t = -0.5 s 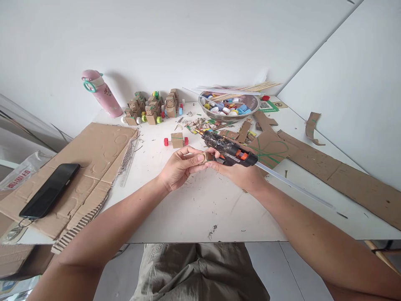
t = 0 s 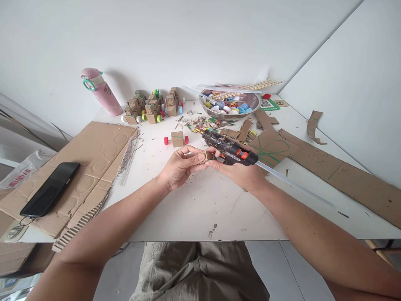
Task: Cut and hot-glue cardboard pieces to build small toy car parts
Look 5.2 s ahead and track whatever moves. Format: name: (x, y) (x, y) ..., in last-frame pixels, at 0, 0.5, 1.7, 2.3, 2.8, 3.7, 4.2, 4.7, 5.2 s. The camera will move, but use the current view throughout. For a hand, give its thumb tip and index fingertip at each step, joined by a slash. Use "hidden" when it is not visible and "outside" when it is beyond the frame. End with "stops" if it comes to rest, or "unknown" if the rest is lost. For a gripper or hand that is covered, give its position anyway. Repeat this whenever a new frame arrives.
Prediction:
black hot glue gun: (229, 148) (228, 148) (229, 148) (227, 151) (230, 150) (247, 133) (248, 140) (243, 142) (243, 144)
small folded cardboard piece with green mark: (210, 156) (209, 155) (210, 154) (208, 153) (207, 153) (190, 142) (187, 139) stops
left hand: (210, 157)/(199, 155) (211, 154)/(196, 153) (212, 156)/(195, 154) (211, 154)/(195, 153) (213, 158)/(197, 153) (184, 144)/(184, 135) (181, 141)/(179, 133) stops
right hand: (204, 159)/(213, 156) (202, 159)/(216, 155) (203, 158)/(216, 156) (199, 158)/(214, 159) (201, 156)/(213, 158) (236, 136)/(227, 154) (238, 148)/(230, 164) (232, 151)/(229, 170) (229, 153)/(224, 165)

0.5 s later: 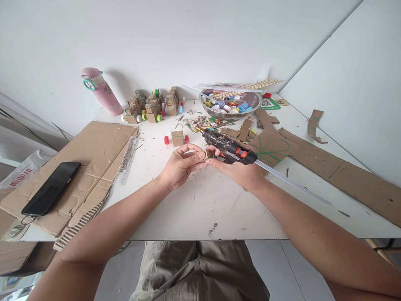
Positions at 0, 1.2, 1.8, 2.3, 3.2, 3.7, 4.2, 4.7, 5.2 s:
black hot glue gun: (229, 147) (229, 147) (227, 150) (230, 149) (248, 132) (248, 139) (244, 141) (243, 143) (242, 144)
small folded cardboard piece with green mark: (209, 154) (210, 153) (208, 152) (207, 152) (190, 142) (187, 138) stops
left hand: (211, 153)/(196, 153) (212, 155)/(195, 153) (211, 154)/(195, 153) (213, 157)/(198, 152) (184, 144)/(185, 134) (182, 140)/(179, 132) stops
right hand: (202, 158)/(217, 154) (203, 157)/(216, 155) (199, 157)/(214, 158) (201, 155)/(214, 157) (236, 135)/(227, 153) (238, 147)/(230, 163) (232, 149)/(230, 169) (229, 152)/(224, 164) (223, 156)/(225, 160)

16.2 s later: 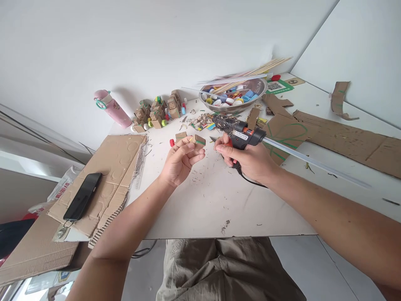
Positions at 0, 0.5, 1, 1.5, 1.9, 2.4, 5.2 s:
black hot glue gun: (240, 131) (251, 125) (250, 122) (228, 149) (233, 146) (235, 142) (233, 149)
small folded cardboard piece with green mark: (199, 141) (205, 150) (205, 154) (206, 154) (202, 149) (202, 148) (186, 139)
left hand: (198, 142)/(192, 140) (212, 156)/(200, 147) (211, 160)/(204, 152) (212, 159)/(207, 154) (210, 154)/(201, 146) (205, 152)/(198, 142) (186, 141)/(183, 134)
right hand: (209, 146)/(225, 146) (217, 134)/(232, 139) (217, 136)/(235, 137) (205, 156)/(221, 152) (209, 153)/(213, 150) (205, 152)/(220, 154) (208, 159)/(217, 158)

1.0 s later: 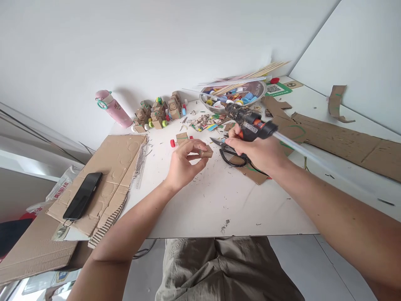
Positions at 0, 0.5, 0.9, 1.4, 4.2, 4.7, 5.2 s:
black hot glue gun: (250, 123) (228, 149) (233, 146) (235, 142) (233, 150) (233, 151) hidden
small folded cardboard piece with green mark: (206, 154) (206, 154) (203, 149) (202, 148) (187, 139) (185, 139) (183, 138)
left hand: (211, 160)/(204, 152) (212, 159)/(207, 154) (210, 155)/(201, 146) (205, 153)/(198, 143) (187, 141)/(185, 134) (188, 140)/(182, 133) (190, 140)/(180, 132)
right hand: (218, 137)/(235, 138) (205, 156)/(222, 153) (209, 153)/(214, 150) (206, 152)/(220, 154) (208, 159)/(217, 159) (208, 160)/(219, 160) unknown

